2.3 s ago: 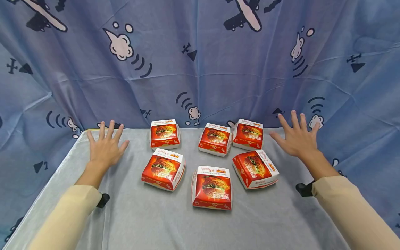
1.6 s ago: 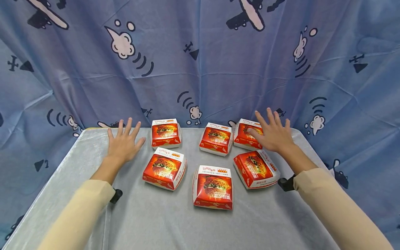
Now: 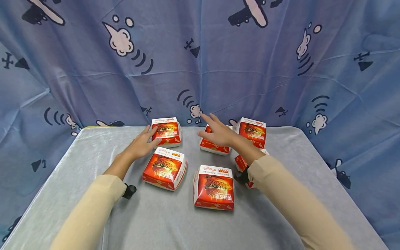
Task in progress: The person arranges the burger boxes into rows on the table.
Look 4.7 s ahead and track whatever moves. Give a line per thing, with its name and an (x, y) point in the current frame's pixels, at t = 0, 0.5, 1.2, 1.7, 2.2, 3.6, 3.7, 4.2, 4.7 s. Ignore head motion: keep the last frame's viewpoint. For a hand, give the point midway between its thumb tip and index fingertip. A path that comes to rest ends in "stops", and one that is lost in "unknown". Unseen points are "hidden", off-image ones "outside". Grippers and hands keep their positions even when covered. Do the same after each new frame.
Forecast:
right hand: (206, 123) (194, 129) (184, 134) (185, 137) (184, 136) (181, 139) (180, 139) (180, 142) (182, 139)

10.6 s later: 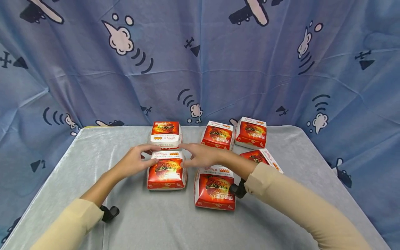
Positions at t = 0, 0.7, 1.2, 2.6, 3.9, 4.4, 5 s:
right hand: (186, 154) (184, 163) (184, 162) (181, 164) (184, 167) (184, 163) (181, 165)

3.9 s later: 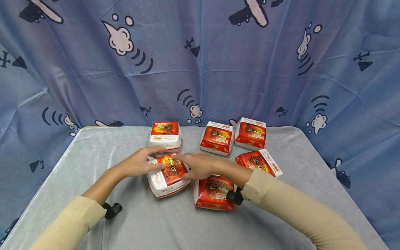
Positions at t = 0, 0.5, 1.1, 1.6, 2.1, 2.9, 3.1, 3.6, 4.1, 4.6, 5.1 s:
red and white burger box: (169, 174) (166, 175) (165, 174) (162, 173) (160, 171) stops
left hand: (174, 157) (173, 159) (171, 158) (166, 158) (160, 158) (159, 157) (159, 157) (163, 149) (198, 163) (217, 185) (217, 187)
right hand: (183, 167) (183, 164) (181, 166) (181, 165) (179, 166) (179, 165) (179, 165) (192, 157) (216, 158) (225, 163) (225, 165)

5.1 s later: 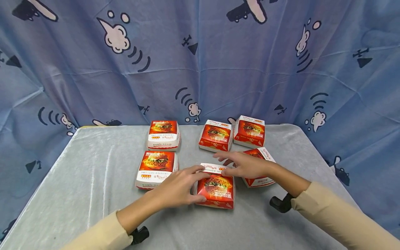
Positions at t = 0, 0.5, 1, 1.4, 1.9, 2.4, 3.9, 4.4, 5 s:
red and white burger box: (214, 186) (212, 180) (212, 177) (212, 177) (211, 176) (211, 175) (211, 173) stops
left hand: (216, 186) (211, 179) (208, 174) (217, 180) (215, 182) (209, 178) (212, 173) (208, 170) (208, 169)
right hand: (223, 164) (222, 163) (222, 163) (222, 164) (223, 159) (219, 158) (222, 161) stops

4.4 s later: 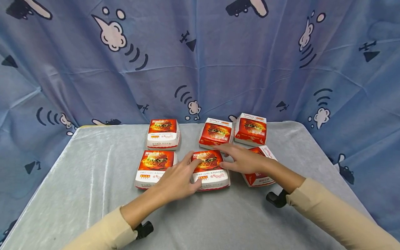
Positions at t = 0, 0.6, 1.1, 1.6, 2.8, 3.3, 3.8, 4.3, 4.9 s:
red and white burger box: (216, 135) (216, 135) (216, 135) (216, 135) (216, 134) (213, 134) (207, 134) stops
left hand: (208, 169) (208, 168) (207, 169) (207, 167) (207, 133) (208, 136) (209, 137) (208, 138) (214, 139)
right hand: (222, 155) (223, 158) (223, 159) (223, 159) (230, 130) (227, 132) (221, 132) (222, 130) (223, 134)

